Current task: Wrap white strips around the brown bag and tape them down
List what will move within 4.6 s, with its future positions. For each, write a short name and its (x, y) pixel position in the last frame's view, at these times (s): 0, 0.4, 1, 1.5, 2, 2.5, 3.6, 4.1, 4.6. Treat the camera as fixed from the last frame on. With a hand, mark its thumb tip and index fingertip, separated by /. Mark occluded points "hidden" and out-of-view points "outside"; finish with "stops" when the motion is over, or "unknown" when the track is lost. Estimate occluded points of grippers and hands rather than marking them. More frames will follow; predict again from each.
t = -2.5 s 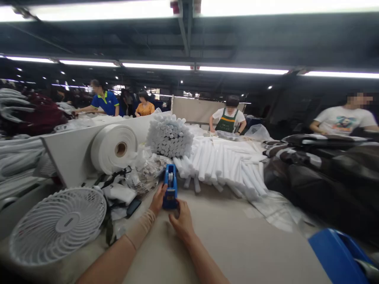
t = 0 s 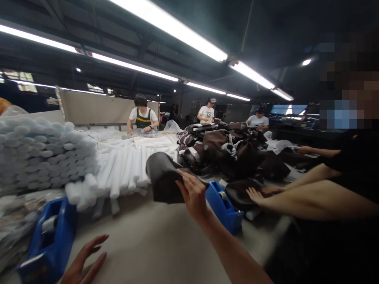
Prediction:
brown bag: (166, 178) outside outside outside outside outside (109, 283) outside outside
white foam tube: hidden (207, 244) (207, 244) (192, 197) (182, 211) (177, 221) (177, 221) (177, 221) (180, 215)
right hand: (180, 181)/(177, 172) outside (171, 248)/(174, 226) (201, 203)/(198, 200) (178, 209)/(178, 200) outside/(114, 242) (148, 280)/outside outside (175, 219)/(179, 208)

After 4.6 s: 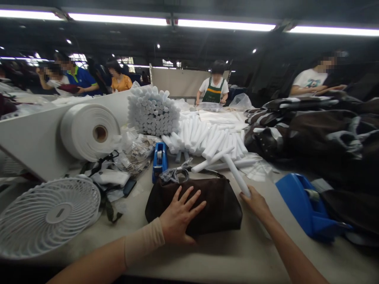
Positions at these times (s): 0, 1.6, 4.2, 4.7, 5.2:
brown bag: (194, 204) (188, 204) hidden hidden (187, 195)
thin white wrapping strip: hidden hidden (117, 143) (158, 171) (216, 212)
left hand: (197, 245)/(206, 202) (188, 227)/(213, 218) unknown
right hand: (240, 191)/(245, 184) (226, 225)/(213, 220) (111, 117)/(116, 119) unknown

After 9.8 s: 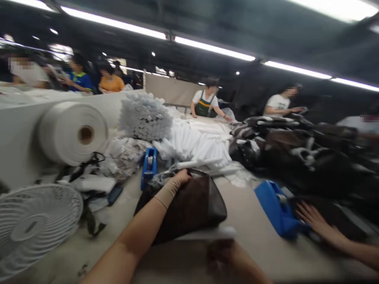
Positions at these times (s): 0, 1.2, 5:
brown bag: (184, 207) (179, 208) (185, 215)
white foam tube: (198, 235) (178, 259) (178, 259)
thin white wrapping strip: hidden (271, 283) (213, 213)
left hand: (197, 176)/(195, 177) (199, 177)/(199, 168) (233, 266)/(236, 272)
right hand: (208, 250)/(207, 258) (256, 266)/(242, 245) (206, 192)/(209, 196)

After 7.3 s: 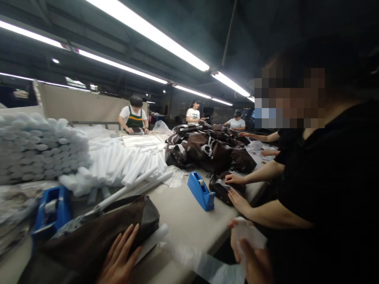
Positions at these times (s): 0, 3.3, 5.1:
brown bag: (95, 245) (96, 257) (96, 257)
thin white wrapping strip: (237, 252) hidden (207, 225)
left hand: (134, 256)/(144, 245) (120, 177)/(126, 176) outside/(141, 265)
right hand: (232, 233)/(227, 224) outside (202, 207)/(199, 204)

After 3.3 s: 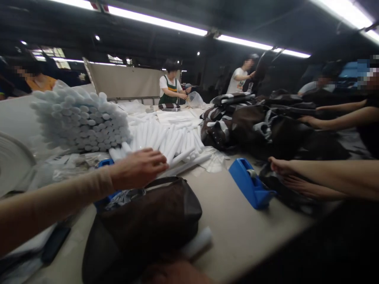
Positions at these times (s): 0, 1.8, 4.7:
brown bag: (142, 227) (142, 227) (166, 212)
left hand: (158, 166)/(164, 165) (161, 276)/(182, 256) (175, 191)/(173, 193)
right hand: outside (275, 229)/(266, 219) (378, 186)/(343, 190)

